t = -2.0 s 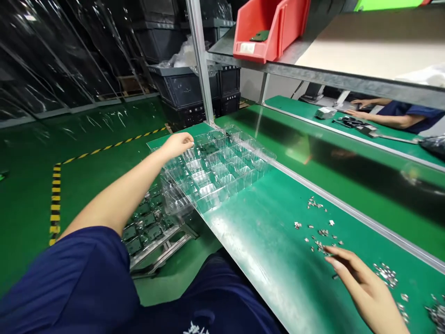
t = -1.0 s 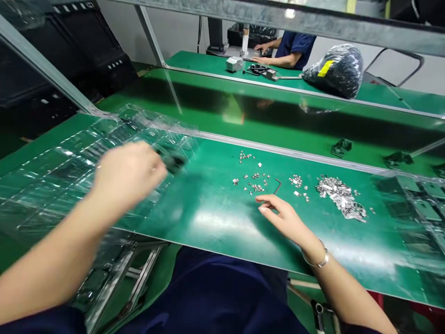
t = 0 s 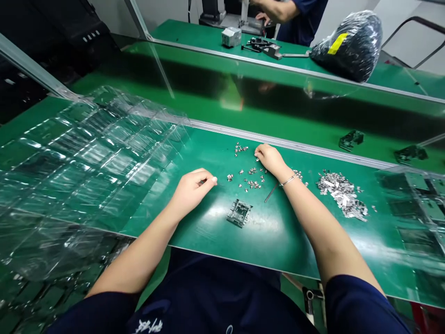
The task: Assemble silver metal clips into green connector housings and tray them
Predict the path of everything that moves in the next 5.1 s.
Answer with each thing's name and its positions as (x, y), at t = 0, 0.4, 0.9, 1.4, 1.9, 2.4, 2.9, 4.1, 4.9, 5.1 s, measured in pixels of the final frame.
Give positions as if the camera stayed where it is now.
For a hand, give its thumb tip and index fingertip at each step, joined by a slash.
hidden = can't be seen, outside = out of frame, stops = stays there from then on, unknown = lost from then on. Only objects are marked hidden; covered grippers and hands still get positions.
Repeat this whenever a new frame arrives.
small silver metal clip: hidden (265, 147) (243, 162) hidden hidden hidden hidden hidden hidden hidden
left hand: (216, 179)/(216, 188) (231, 173)/(232, 177) (242, 163)/(243, 161) (213, 212)/(215, 217) (217, 213)/(220, 218) (244, 240)/(243, 242) (238, 226)/(246, 195) (242, 229)/(245, 208) (240, 210)/(246, 204) (239, 210)/(243, 202)
right hand: (257, 154)/(254, 155) (261, 146)/(262, 148) (243, 162)/(245, 161) (269, 208)/(268, 209) (241, 251)/(238, 253) (242, 243)/(244, 240) (257, 214)/(256, 217) (250, 214)/(250, 217) (247, 212)/(245, 215) (247, 209)/(243, 211)

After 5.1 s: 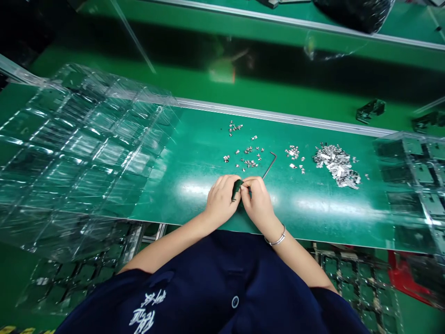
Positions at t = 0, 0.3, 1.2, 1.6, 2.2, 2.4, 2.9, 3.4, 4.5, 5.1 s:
green connector housing: (237, 190) (240, 190) (242, 195) (242, 194) (242, 194) (242, 194) (239, 194) (239, 195) (238, 202) (243, 194)
left hand: (237, 189)/(241, 181) (240, 194)/(243, 181) (234, 184)/(237, 178) (239, 187)/(243, 188) (247, 204)/(240, 212) (244, 215)/(238, 218) (242, 209)/(242, 181) (238, 201)/(244, 186) (237, 191)/(239, 192) (235, 206)/(239, 184)
right hand: (245, 187)/(241, 189) (246, 187)/(242, 184) (298, 168)/(294, 169) (291, 169)/(286, 172) (246, 208)/(243, 208) (243, 211)/(244, 215) (252, 200)/(253, 204) (249, 193)/(250, 197) (244, 193)/(242, 196) (264, 179)/(259, 179)

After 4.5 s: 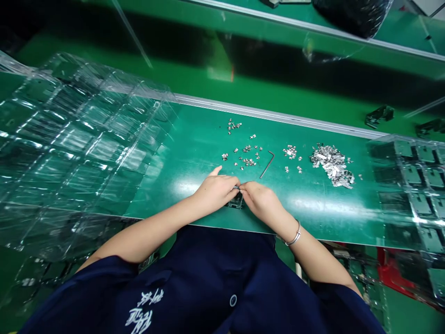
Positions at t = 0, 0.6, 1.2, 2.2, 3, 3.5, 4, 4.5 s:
green connector housing: (236, 199) (241, 192) (238, 188) (230, 186) (232, 200) (236, 200) (236, 200) (231, 198)
L-shaped hex key: (267, 165) (271, 159) (270, 174) (263, 168) stops
left hand: (236, 189)/(237, 190) (233, 204)/(237, 182) (229, 198)/(235, 176) (230, 199)/(225, 175) (232, 210)/(230, 183) (249, 185)/(245, 192) (228, 187)/(234, 181) (228, 192)/(236, 187)
right hand: (242, 191)/(240, 194) (262, 177)/(257, 177) (247, 184)/(246, 186) (244, 188)/(243, 190) (315, 157)/(313, 158) (246, 181)/(240, 181) (239, 186)/(237, 187) (236, 189)/(234, 192)

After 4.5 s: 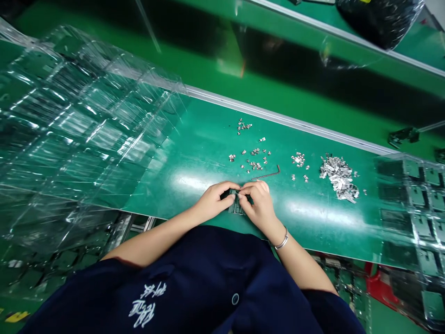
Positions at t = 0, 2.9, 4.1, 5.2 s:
green connector housing: hidden (68, 121) (251, 196) (246, 200)
left hand: (233, 196)/(242, 191) (100, 140)/(107, 141) (246, 152)/(242, 161) (246, 209)/(249, 185)
right hand: (241, 194)/(240, 196) (266, 176)/(259, 164) (266, 193)/(268, 175) (262, 201)/(261, 203)

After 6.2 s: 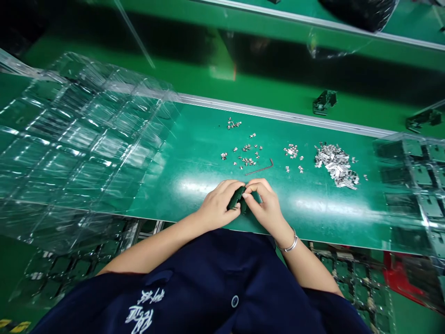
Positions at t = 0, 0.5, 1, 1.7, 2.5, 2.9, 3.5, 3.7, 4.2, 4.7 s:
left hand: (235, 203)/(245, 186) (238, 194)/(246, 188) (241, 196)/(245, 183) (238, 189)/(239, 189) (230, 188)/(235, 183) (242, 200)/(248, 183) (242, 200)/(246, 186) (244, 201)/(246, 186) (236, 191)/(240, 190) (234, 188)/(234, 191)
right hand: (246, 193)/(246, 195) (245, 195)/(243, 197) (248, 189)/(244, 185) (245, 189)/(240, 188) (293, 158)/(292, 161) (263, 186)/(262, 190) (251, 189)/(249, 193) (251, 187)/(249, 191) (243, 190)/(242, 193) (241, 189)/(240, 193)

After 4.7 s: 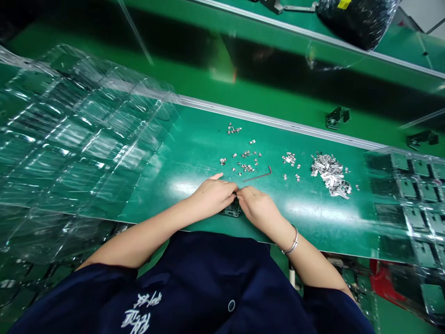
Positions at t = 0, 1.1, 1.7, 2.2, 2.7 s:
green connector housing: (232, 208) (228, 193) (228, 191) (230, 195) (230, 198)
left hand: (232, 195)/(232, 197) (220, 202)/(223, 182) (221, 202)/(223, 181) (227, 205)/(229, 181) (226, 207)/(233, 187)
right hand: (239, 196)/(239, 200) (240, 189)/(239, 191) (243, 192)/(240, 195) (234, 208)/(231, 207) (314, 177)/(313, 178)

